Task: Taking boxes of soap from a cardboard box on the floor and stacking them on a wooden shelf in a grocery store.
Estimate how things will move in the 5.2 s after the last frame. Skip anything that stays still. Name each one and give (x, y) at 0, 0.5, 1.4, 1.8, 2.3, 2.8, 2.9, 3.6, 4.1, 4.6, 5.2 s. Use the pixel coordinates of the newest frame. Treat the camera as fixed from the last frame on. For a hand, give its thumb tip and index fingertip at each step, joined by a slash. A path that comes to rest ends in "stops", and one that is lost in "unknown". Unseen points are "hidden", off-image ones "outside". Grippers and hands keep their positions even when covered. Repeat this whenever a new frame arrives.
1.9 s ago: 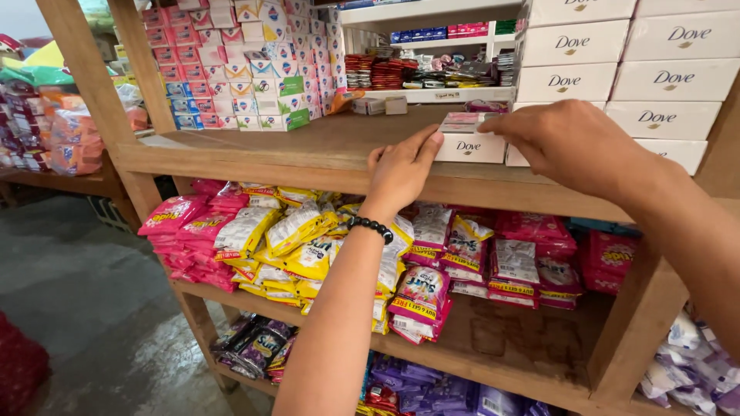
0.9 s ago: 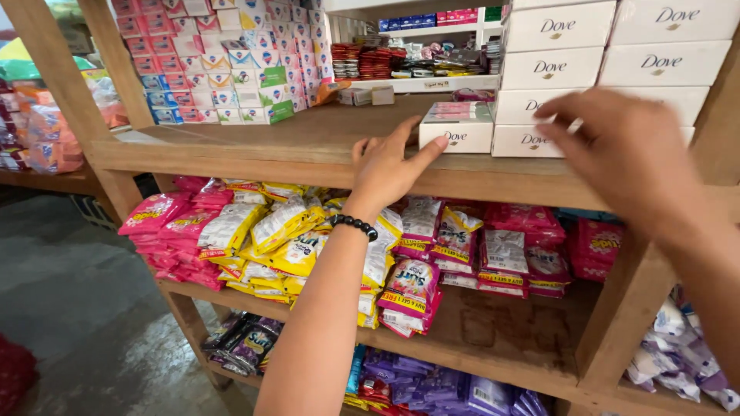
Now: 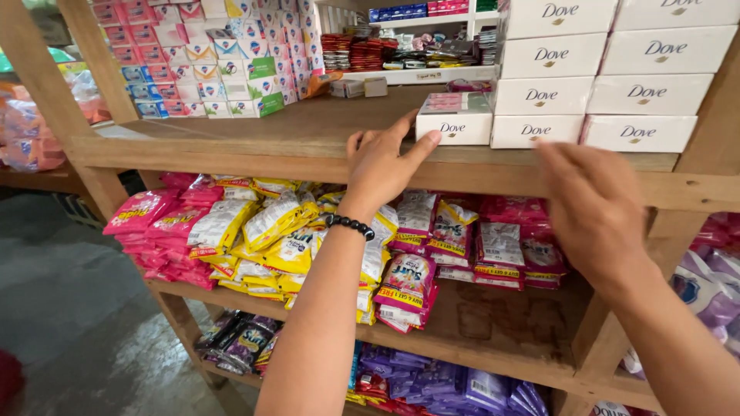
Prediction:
left hand: (438, 139)/(419, 112) (439, 139)/(419, 114) (428, 140)/(409, 116) (325, 339)/(311, 316) outside outside outside outside outside outside outside
right hand: (551, 171)/(544, 142) (593, 180)/(597, 149) (587, 191)/(590, 156) (388, 377)/(376, 361) outside outside outside outside outside outside outside

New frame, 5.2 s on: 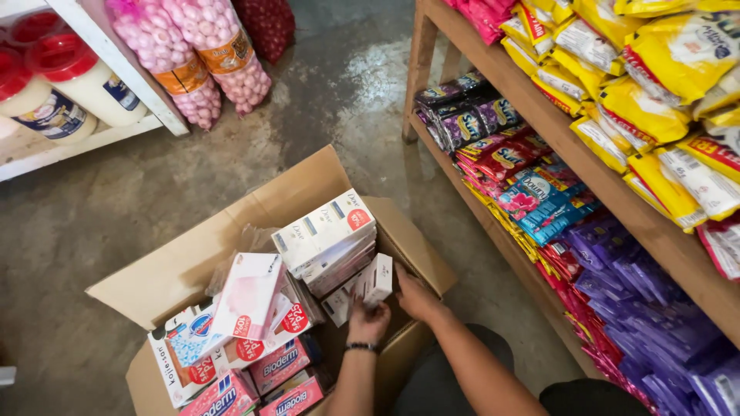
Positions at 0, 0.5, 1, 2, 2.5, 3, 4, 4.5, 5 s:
white Dove soap multipack: (372, 281) (430, 303) hidden hidden hidden hidden hidden hidden hidden
white Dove soap multipack: (338, 306) (338, 306) (338, 306) (338, 306) (338, 306) (338, 306) (338, 306) (338, 306) (362, 295)
left hand: (356, 290)/(363, 285) (405, 306)/(423, 296) unknown
right hand: (399, 294)/(397, 260) (475, 336)/(472, 282) unknown

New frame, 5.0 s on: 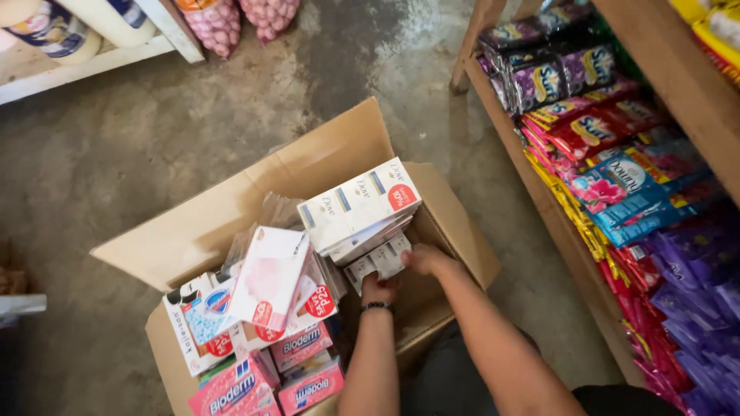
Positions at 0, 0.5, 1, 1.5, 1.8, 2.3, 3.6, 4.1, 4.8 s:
white Dove soap multipack: (378, 262) (379, 270) (377, 265) (408, 264) (474, 285) hidden hidden hidden hidden
left hand: (379, 268)/(384, 261) (379, 273)/(388, 273) (375, 270)/(383, 268) (387, 274)/(402, 277) (435, 277)/(455, 273) outside unknown
right hand: (405, 260)/(412, 262) (402, 264)/(404, 258) (398, 264)/(395, 258) (451, 260)/(437, 232) (510, 321)/(504, 272) unknown

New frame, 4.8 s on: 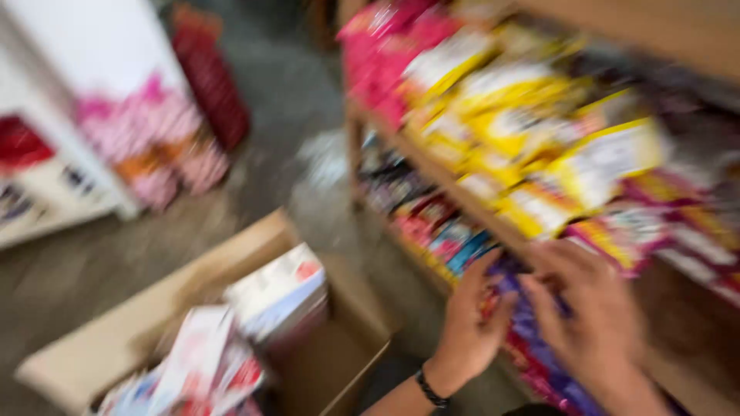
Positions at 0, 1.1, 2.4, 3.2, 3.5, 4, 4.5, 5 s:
white Dove soap multipack: (275, 289) (243, 289) hidden outside outside outside hidden hidden
left hand: (504, 299)/(489, 258) (276, 304)/(281, 300) unknown
right hand: (527, 284)/(540, 256) (309, 316)/(305, 295) unknown

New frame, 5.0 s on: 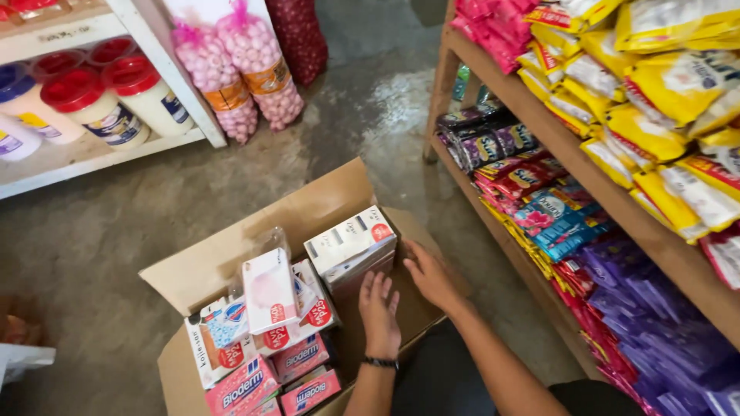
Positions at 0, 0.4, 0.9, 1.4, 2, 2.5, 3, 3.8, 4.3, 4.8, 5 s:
white Dove soap multipack: (350, 243) (345, 242) (375, 256) (555, 224) hidden hidden hidden hidden hidden hidden hidden
left hand: (378, 280)/(374, 272) (359, 258)/(368, 257) (381, 275)/(389, 275) (495, 247)/(521, 248) unknown
right hand: (407, 260)/(406, 238) (387, 255)/(389, 228) (436, 277)/(440, 244) (594, 311)/(589, 262) unknown

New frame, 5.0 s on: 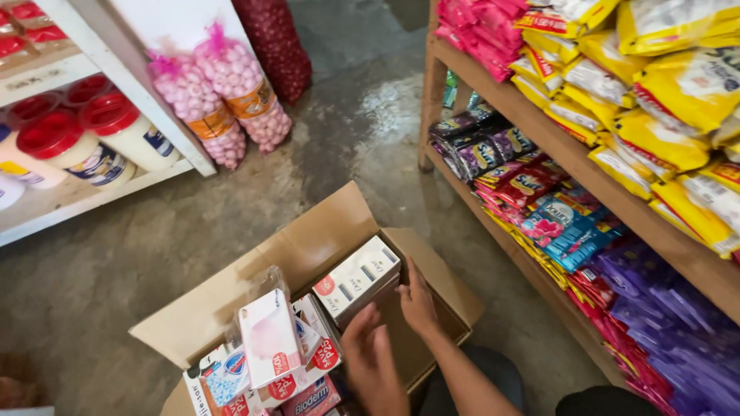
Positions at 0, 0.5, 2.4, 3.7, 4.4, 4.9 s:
left hand: (380, 327)/(365, 309) (365, 287)/(372, 284) unknown
right hand: (403, 286)/(410, 255) (398, 286)/(396, 264) unknown

